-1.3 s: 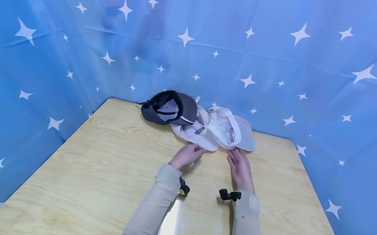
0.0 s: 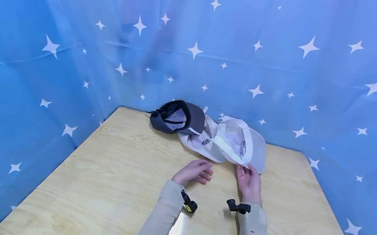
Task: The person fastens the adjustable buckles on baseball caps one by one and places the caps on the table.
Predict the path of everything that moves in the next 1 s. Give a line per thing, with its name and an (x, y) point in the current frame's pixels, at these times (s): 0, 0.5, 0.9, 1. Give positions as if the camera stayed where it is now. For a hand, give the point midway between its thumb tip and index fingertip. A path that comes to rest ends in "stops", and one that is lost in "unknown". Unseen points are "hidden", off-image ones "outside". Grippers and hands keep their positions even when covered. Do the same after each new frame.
left hand: (216, 167) (219, 160) stops

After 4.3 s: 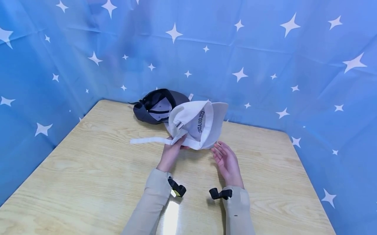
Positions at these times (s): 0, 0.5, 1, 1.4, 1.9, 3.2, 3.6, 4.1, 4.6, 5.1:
white baseball cap with black lettering: (196, 123) (192, 123) (211, 141) (214, 142) (218, 146) (215, 142) (215, 140) (213, 138) (213, 136) (211, 136)
left hand: (190, 135) (188, 136) (196, 135) (198, 134) (207, 137) (198, 133) (198, 131) (196, 129) (193, 127) (192, 127)
right hand: (225, 143) (228, 139) (239, 137) (241, 136) (243, 140) (245, 141) (247, 140) (244, 140) (245, 140) (241, 139)

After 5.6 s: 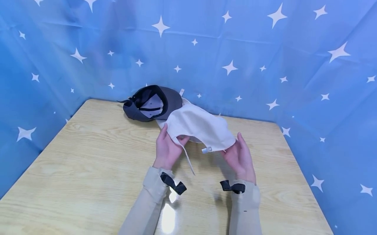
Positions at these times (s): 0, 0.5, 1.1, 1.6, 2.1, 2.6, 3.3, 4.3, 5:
left hand: (176, 120) (189, 125) (192, 127) (193, 125) (190, 124) (191, 121) (207, 138) (215, 145) (212, 143)
right hand: (236, 134) (233, 136) (233, 136) (229, 135) (215, 147) (210, 150) (209, 150) (209, 147) (215, 143)

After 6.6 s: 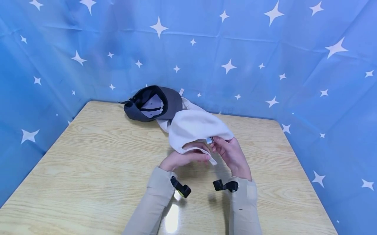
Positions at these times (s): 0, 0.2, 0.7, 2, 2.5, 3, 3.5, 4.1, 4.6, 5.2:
white baseball cap with black lettering: (199, 128) (199, 126) (198, 123) (198, 120) stops
left hand: (214, 157) (214, 154) (210, 147) (205, 135) (204, 131) (204, 130) (204, 131) (203, 130) (203, 129) (207, 130)

